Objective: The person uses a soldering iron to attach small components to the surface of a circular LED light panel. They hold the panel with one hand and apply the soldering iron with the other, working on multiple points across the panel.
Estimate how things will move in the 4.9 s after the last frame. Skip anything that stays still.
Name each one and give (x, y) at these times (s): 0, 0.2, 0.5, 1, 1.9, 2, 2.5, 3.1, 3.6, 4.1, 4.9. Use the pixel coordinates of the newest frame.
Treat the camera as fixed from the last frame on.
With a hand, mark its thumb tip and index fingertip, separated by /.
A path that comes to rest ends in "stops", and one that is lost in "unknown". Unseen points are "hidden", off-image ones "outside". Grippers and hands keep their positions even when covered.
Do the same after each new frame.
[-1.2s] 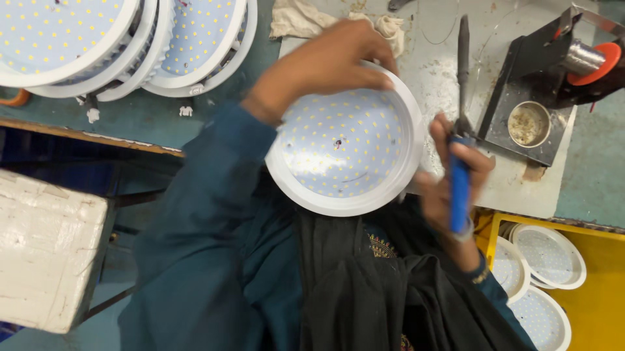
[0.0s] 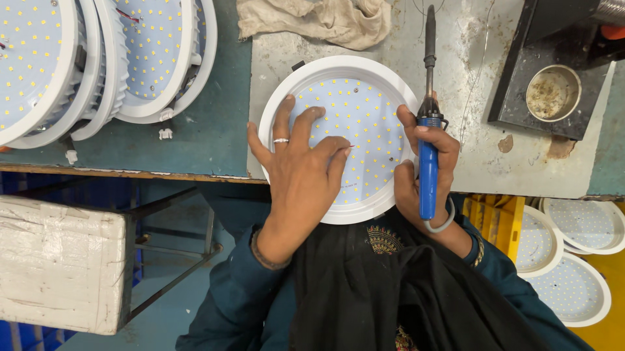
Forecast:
round white LED light panel: (343, 139) (340, 139) (338, 137) (338, 138) (337, 139) (338, 139) (337, 143) (326, 140) (326, 139) (341, 142) (340, 138)
blue-handled soldering iron: (430, 117) (426, 116) (425, 113) (423, 116) (433, 114) (463, 122) (509, 163) (590, 199) (581, 192) outside (464, 155)
left hand: (347, 155)/(345, 149) (346, 152)/(343, 150) (345, 152)/(341, 154) (334, 148)/(329, 151) (337, 154)/(329, 154) (337, 154)/(330, 155) (332, 159)/(329, 156) (330, 156)/(324, 155) (330, 158)/(325, 156) (336, 156)/(334, 152) (335, 152)/(332, 152)
right hand: (408, 165)/(417, 133) (406, 164)/(416, 135) (407, 163)/(415, 138) (406, 165)/(411, 136) (410, 163)/(428, 135) (434, 162)/(460, 140) (543, 190)/(554, 153) (624, 208)/(622, 195) (612, 197)/(614, 186) outside (473, 153)/(480, 139)

